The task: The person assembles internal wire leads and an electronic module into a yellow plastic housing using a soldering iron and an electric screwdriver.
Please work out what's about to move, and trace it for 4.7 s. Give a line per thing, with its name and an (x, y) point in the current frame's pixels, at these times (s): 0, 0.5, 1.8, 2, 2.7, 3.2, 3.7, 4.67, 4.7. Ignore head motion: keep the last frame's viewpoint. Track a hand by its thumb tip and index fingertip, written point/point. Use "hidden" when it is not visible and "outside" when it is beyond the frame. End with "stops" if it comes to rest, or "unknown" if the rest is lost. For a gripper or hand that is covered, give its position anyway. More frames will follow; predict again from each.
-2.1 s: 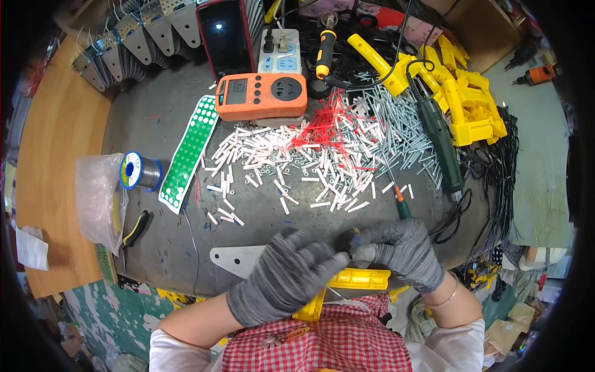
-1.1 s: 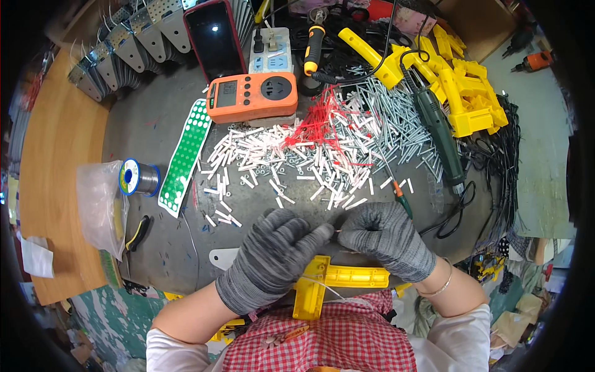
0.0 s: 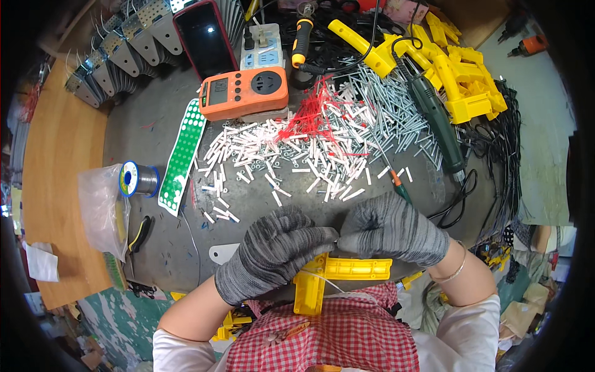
yellow housing half with metal plate: (313, 270) (330, 274) (309, 267) (320, 263) (297, 260) stops
black power cord: (454, 205) (458, 207) (449, 217) (453, 212) (455, 198) (447, 199) (437, 212) (430, 209) (430, 210)
short red wire lead: hidden hidden hidden hidden (314, 131) (329, 175) (325, 202) (307, 221) (309, 220)
left hand: (323, 255)/(334, 235) (325, 260)/(344, 234) (255, 229)/(249, 218) (307, 263)/(305, 249) (323, 167)/(319, 156) (310, 199)/(304, 189) (296, 210)/(299, 198) (302, 268)/(291, 252) (303, 266)/(291, 249)
right hand: (344, 244)/(349, 246) (348, 247)/(336, 221) (354, 248)/(349, 235) (340, 230)/(348, 218) (352, 205)/(346, 196) (322, 190)/(320, 184) (321, 210)/(318, 199) (304, 239)/(309, 227) (303, 238)/(307, 227)

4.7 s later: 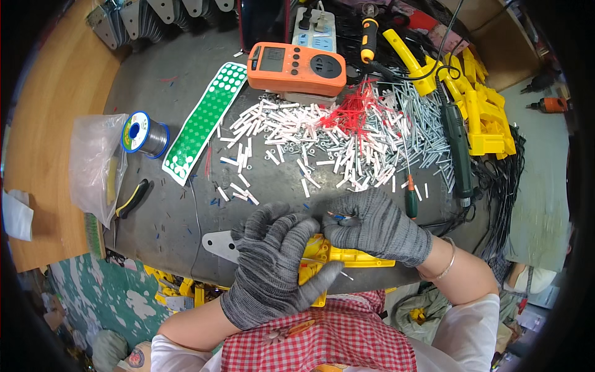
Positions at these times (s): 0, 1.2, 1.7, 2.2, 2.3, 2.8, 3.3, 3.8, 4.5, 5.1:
yellow housing half with metal plate: (319, 255) (321, 263) (313, 237) (327, 258) (324, 260) (322, 260) (312, 248) (312, 253) (309, 247) (321, 252)
short red wire lead: (331, 215) hidden hidden hidden hidden hidden (310, 226) (307, 236) (309, 240) (321, 248)
white insulating sleeve: hidden hidden hidden hidden hidden hidden (348, 219) (343, 228) (348, 235) (351, 241)
left hand: (318, 262)/(311, 243) (315, 252)/(315, 237) (316, 255)/(318, 241) (310, 248)/(310, 241) (309, 247)/(309, 239) (313, 251)/(308, 235) (288, 289)/(309, 276) (284, 296)/(298, 286) (308, 289)/(326, 270) (321, 294)/(334, 272)
right hand: (325, 233)/(325, 222) (334, 249)/(337, 239) (341, 257)/(328, 235) (330, 246)/(330, 232) (331, 242)/(334, 234) (334, 253)/(332, 237) (327, 225)/(326, 210) (325, 236)/(325, 222) (334, 242)/(335, 230) (354, 279)/(351, 262)

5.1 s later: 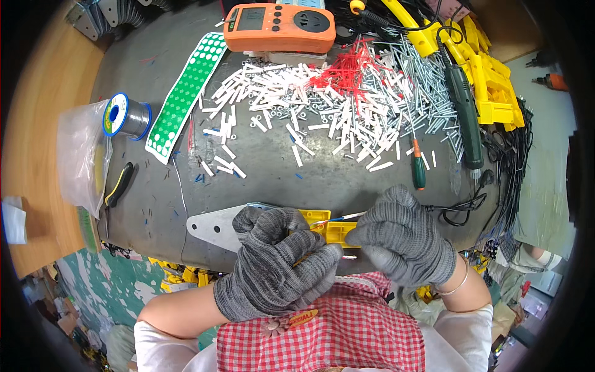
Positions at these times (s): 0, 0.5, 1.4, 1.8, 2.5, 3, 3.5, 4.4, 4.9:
yellow housing half with metal plate: (319, 229) (320, 225) (325, 232) (316, 233) (316, 239) (314, 234) (314, 243) stops
black power cord: (453, 208) (453, 210) (459, 210) (459, 211) (407, 237) stops
black and yellow soldering iron: (358, 7) (358, 7) (358, 7) (358, 7) (406, 47) (435, 82) (371, 137) (397, 152) (383, 158)
solder wire strand: (184, 203) (184, 203) (184, 203) (184, 203) (184, 209) (209, 186) (209, 186) (209, 204) (205, 192)
white insulating sleeve: (353, 216) (349, 224) (355, 229) (348, 244) (356, 245) stops
left hand: (321, 277)/(335, 252) (332, 269)/(338, 245) (331, 272)/(337, 249) (317, 277)/(324, 259) (200, 287)/(204, 282) (305, 265)/(313, 244) (309, 259)/(314, 242) (316, 297)/(325, 275) (310, 292)/(320, 266)
right hand: (357, 259)/(354, 240) (359, 261)/(362, 252) (358, 265)/(364, 256) (362, 272)/(356, 264) outside (440, 64)/(425, 55) (357, 125)/(354, 132) (391, 131)/(373, 134) (373, 144)/(363, 145)

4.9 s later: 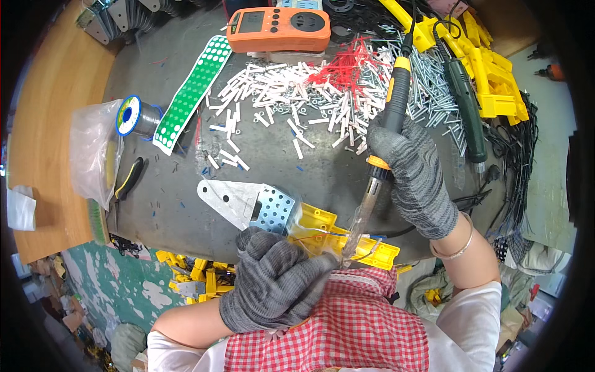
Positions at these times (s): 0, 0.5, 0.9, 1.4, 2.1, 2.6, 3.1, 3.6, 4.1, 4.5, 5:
yellow housing half with metal plate: (314, 231) (314, 231) (321, 229) (310, 237) (327, 240) (325, 238) (320, 230) (327, 231) (319, 233) (306, 229) (296, 222)
black power cord: (407, 231) (407, 231) (407, 231) (407, 231) (461, 204) (461, 197) (456, 203) (451, 209) (450, 206) (446, 199) (452, 201)
black and yellow soldering iron: (383, 149) (383, 152) (408, 140) outside outside stops
solder wire strand: (212, 181) (185, 189) stops
white insulating sleeve: (357, 235) (357, 235) (357, 235) (357, 235) (340, 222) (327, 219) (329, 217) (329, 221) (329, 226) (323, 205) (326, 203)
left hand: (311, 284)/(321, 256) (304, 273)/(309, 248) (318, 273)/(316, 249) (292, 256)/(299, 217) (310, 234)/(312, 217) (309, 231)/(313, 213) (314, 267)/(317, 248) (308, 260)/(308, 252) (304, 247)/(301, 239) (295, 267)/(318, 261) (294, 274)/(318, 263)
right hand: (371, 134)/(363, 136) (371, 139)/(365, 143) (403, 116)/(392, 123) outside (352, 232)/(348, 219) (368, 261)/(354, 237) (355, 252)/(352, 235) (357, 249)/(354, 232) (352, 258)/(345, 239) (318, 224)/(304, 198) (320, 237)/(309, 211)

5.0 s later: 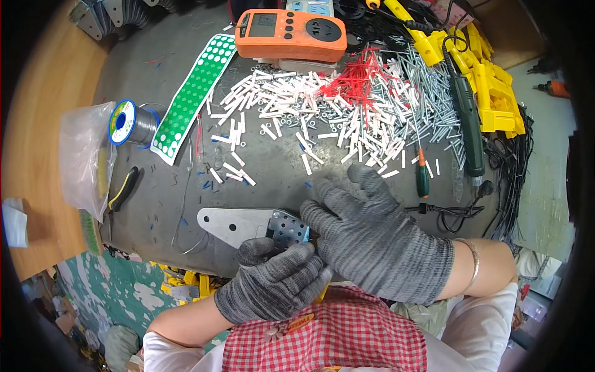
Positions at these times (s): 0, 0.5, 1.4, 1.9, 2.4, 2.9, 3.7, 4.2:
yellow housing half with metal plate: (297, 234) (327, 242) (345, 236) (354, 244) (333, 234) (381, 237) (360, 224) (329, 221)
black power cord: (443, 212) (443, 212) (443, 212) (443, 212) (413, 203) (453, 212) (467, 218) (442, 218)
green and orange screwdriver: (422, 162) (431, 166) hidden hidden (426, 150) stops
left hand: (298, 287)/(322, 276) (303, 283)/(323, 268) (474, 283)/(450, 282) (331, 306)/(334, 229) (330, 264)/(310, 175) (347, 241)/(355, 221) (336, 239)/(345, 224) (326, 270)/(335, 255)
right hand: (326, 253)/(314, 226) (426, 191)/(434, 162) (327, 218)/(361, 188) (354, 322)/(333, 292) (420, 211)/(418, 192) (416, 239)/(416, 224) (409, 232)/(408, 224) (366, 241)/(366, 222)

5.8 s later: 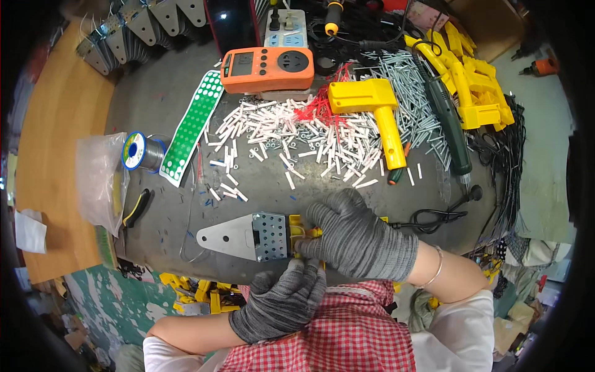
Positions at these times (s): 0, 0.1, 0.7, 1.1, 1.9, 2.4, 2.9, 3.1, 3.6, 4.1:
yellow housing half with metal plate: (296, 235) (294, 235) (307, 235) (304, 234) (286, 240) (215, 241) (235, 244) (239, 244) (232, 244) (269, 237)
black power cord: (423, 222) (423, 222) (423, 222) (423, 222) (423, 222) (423, 222) (466, 214) (459, 216) (471, 216) (443, 215)
yellow housing cover: (379, 107) (379, 107) (375, 117) (428, 251) (320, 241) (323, 243) (336, 239) (342, 241) (332, 240) (293, 229)
left hand: (305, 295)/(311, 275) (305, 297)/(312, 275) (309, 288)/(315, 274) (312, 284)/(317, 271) (309, 257)/(294, 209) (297, 247)/(288, 211) (306, 292)/(325, 226) (306, 296)/(331, 234) (299, 285)/(322, 236) (354, 272)/(377, 227)
right hand: (317, 250)/(309, 241) (311, 255)/(309, 238) (399, 145)/(409, 120) (381, 253)/(389, 225) (354, 247)/(352, 216) (345, 238)/(351, 215) (399, 230)/(393, 213) (388, 229)/(383, 221) (388, 225)/(379, 212) (346, 232)/(341, 227)

